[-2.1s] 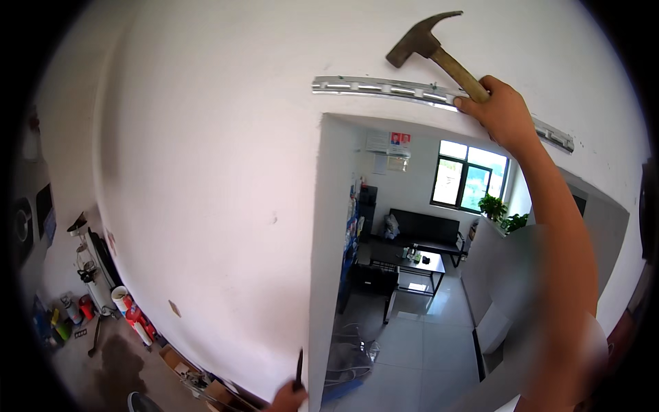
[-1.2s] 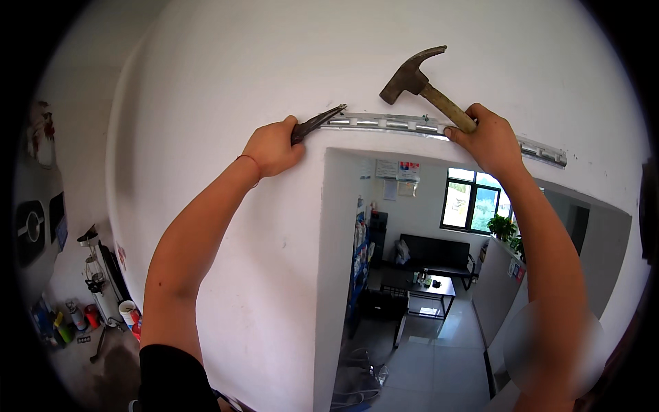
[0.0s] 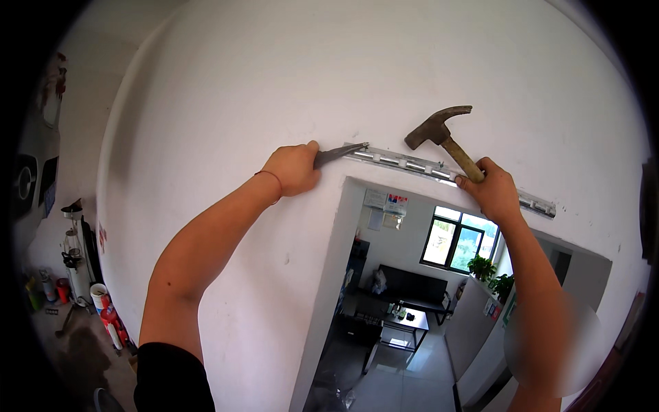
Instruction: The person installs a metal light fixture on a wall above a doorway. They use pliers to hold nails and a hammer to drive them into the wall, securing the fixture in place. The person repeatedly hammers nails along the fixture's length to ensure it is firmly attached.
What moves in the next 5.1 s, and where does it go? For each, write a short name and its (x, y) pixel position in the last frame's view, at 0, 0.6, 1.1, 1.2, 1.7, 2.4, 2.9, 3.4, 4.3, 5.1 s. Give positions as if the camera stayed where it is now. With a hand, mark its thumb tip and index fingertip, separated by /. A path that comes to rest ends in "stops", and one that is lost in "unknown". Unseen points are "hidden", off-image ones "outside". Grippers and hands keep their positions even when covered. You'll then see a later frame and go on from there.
claw hammer with wooden handle: (453, 148) (454, 149) (455, 150) (455, 149) (453, 149) (454, 149) (453, 150) (456, 151) (408, 138) (408, 147)
right hand: (458, 179)/(474, 169) (460, 177)/(474, 171) (460, 179)/(475, 171) (460, 179)/(475, 170) (460, 179)/(475, 171) (460, 179)/(472, 173) (458, 180)/(473, 172) (459, 180)/(475, 171) (426, 152)/(445, 170) (431, 175)/(447, 172)

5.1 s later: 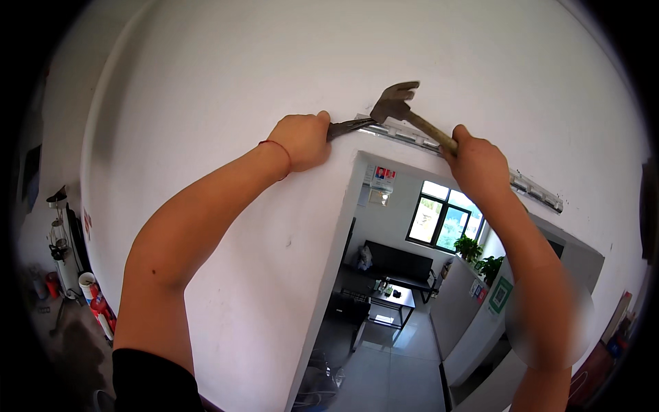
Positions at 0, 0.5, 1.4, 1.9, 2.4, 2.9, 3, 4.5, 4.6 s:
claw hammer with wooden handle: (422, 124) (435, 111) (478, 158) (419, 136) (421, 137) (458, 122) (457, 123) (446, 342) (444, 344)
needle-nose pliers: (342, 128) (345, 129) (347, 128) (347, 131) (352, 130) (348, 133) (344, 133) (352, 366) (351, 369)
small nail: (383, 120) (385, 120) (384, 117) (384, 117) (385, 117) (383, 114) (380, 110) (398, 359) (398, 360)
left hand: (319, 141)/(314, 135) (317, 142)/(315, 137) (323, 144)/(316, 139) (326, 147)/(319, 142) (327, 149)/(322, 147) (326, 151)/(317, 148) (326, 151)/(317, 148) (328, 371)/(323, 364) (328, 374)/(323, 368)
right hand: (447, 156)/(462, 154) (454, 142)/(466, 148) (469, 200)/(464, 203) (429, 167)/(441, 177) (426, 161)/(443, 176) (455, 160)/(466, 175) (455, 163)/(466, 177) (399, 357)/(398, 357) (398, 358)/(397, 358)

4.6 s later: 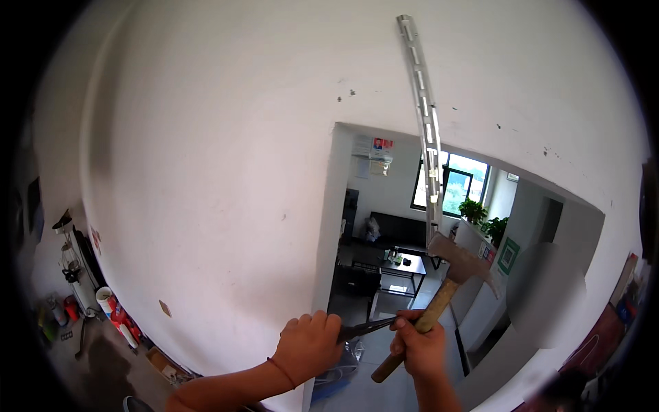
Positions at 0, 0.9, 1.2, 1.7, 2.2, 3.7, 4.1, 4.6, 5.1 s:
claw hammer with wooden handle: (441, 301) (474, 320) (486, 338) (488, 357) (488, 362) (529, 151) (519, 144) (512, 136) (517, 135)
needle-nose pliers: (353, 332) (367, 355) (372, 358) (374, 358) (373, 358) (362, 182) (414, 142) (417, 147) (423, 146)
long slotted metal rail: (429, 129) (429, 129) (429, 129) (429, 129) (429, 129) (466, 117) (458, 117) stops
small nail: (396, 319) (418, 338) (426, 344) (429, 345) (425, 344) (416, 165) (457, 142) (458, 145) (463, 143)
left hand: (333, 339)/(327, 333) (338, 367)/(348, 346) (341, 368)/(352, 341) (347, 371)/(351, 346) (346, 368)/(351, 345) (337, 200)/(336, 185) (388, 154)/(390, 137) (391, 156)/(392, 142) (397, 158)/(397, 142)
right hand: (396, 317)/(396, 318) (417, 338)/(410, 337) (430, 351)/(425, 340) (424, 352)/(423, 344) (424, 352)/(428, 341) (501, 150)/(503, 139) (494, 151)/(492, 143) (489, 142)/(488, 136) (488, 138)/(493, 131)

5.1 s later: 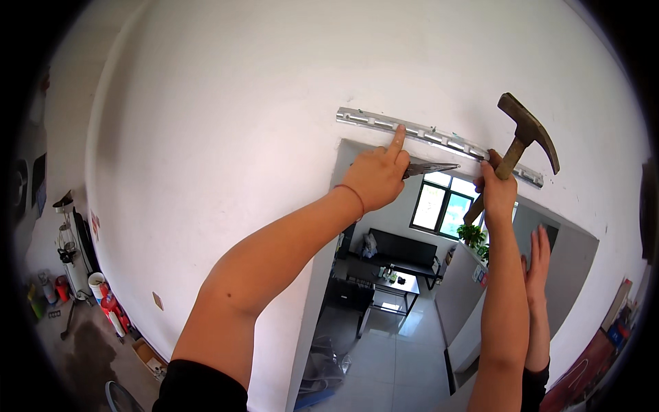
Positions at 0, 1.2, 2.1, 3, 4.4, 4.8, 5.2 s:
claw hammer with wooden handle: (511, 158) (478, 145) (488, 148) (488, 140) stops
needle-nose pliers: (419, 168) (409, 164) (324, 119) (343, 114) (329, 125) (330, 127) (328, 120)
small nail: (457, 166) (451, 162) (360, 103) (375, 91) (363, 108) stops
left hand: (394, 179)/(394, 164) (384, 178)/(387, 160) (306, 140)/(296, 131) (331, 135)/(322, 129) (312, 144)/(303, 136) (313, 146)/(304, 138) (308, 136)/(300, 127)
right hand: (482, 161)/(488, 154) (464, 161)/(468, 158) (470, 163)/(476, 149) (470, 156)/(481, 150) stops

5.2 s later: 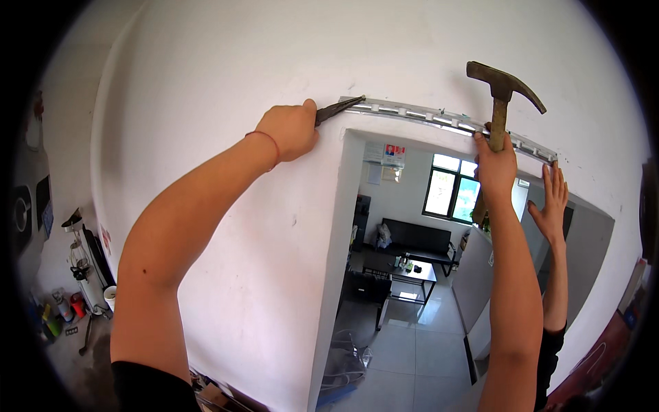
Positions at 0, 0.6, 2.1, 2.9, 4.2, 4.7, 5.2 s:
claw hammer with wooden handle: (498, 121) (487, 119) (398, 115) (405, 89) (411, 83) (406, 115) (432, 89)
needle-nose pliers: (328, 111) (323, 105) (331, 103) (329, 103) (332, 81) (340, 84) (340, 86)
left hand: (309, 130)/(300, 121) (302, 120)/(298, 110) (304, 115)/(306, 108) (303, 116)/(304, 107) (355, 108)/(344, 115) stops
right hand: (480, 136)/(491, 132) (466, 144)/(475, 146) (405, 134)/(420, 141) (407, 118)/(426, 129) (417, 126)/(434, 132) (411, 139)/(425, 143) (415, 145)/(427, 148)

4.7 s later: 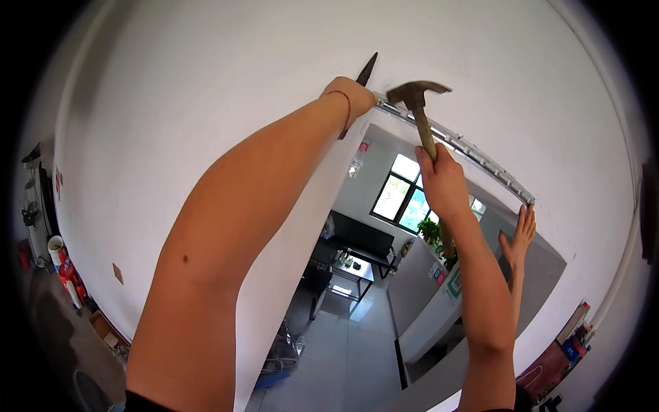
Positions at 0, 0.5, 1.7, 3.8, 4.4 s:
claw hammer with wooden handle: (423, 128) (455, 114) (439, 111) (362, 405) outside
needle-nose pliers: (364, 76) (364, 78) (361, 79) (350, 84) (425, 123)
long slotted metal rail: (461, 145) (460, 147) (460, 145) (477, 157) (501, 172)
left hand: (373, 102)/(359, 108) (373, 103)/(358, 110) (371, 102)/(355, 111) (370, 98)/(347, 105) (418, 139)/(418, 121)
right hand: (422, 151)/(431, 158) (424, 158)/(431, 163) (425, 153)/(432, 149) (500, 236)/(522, 210) (472, 273)/(486, 251)

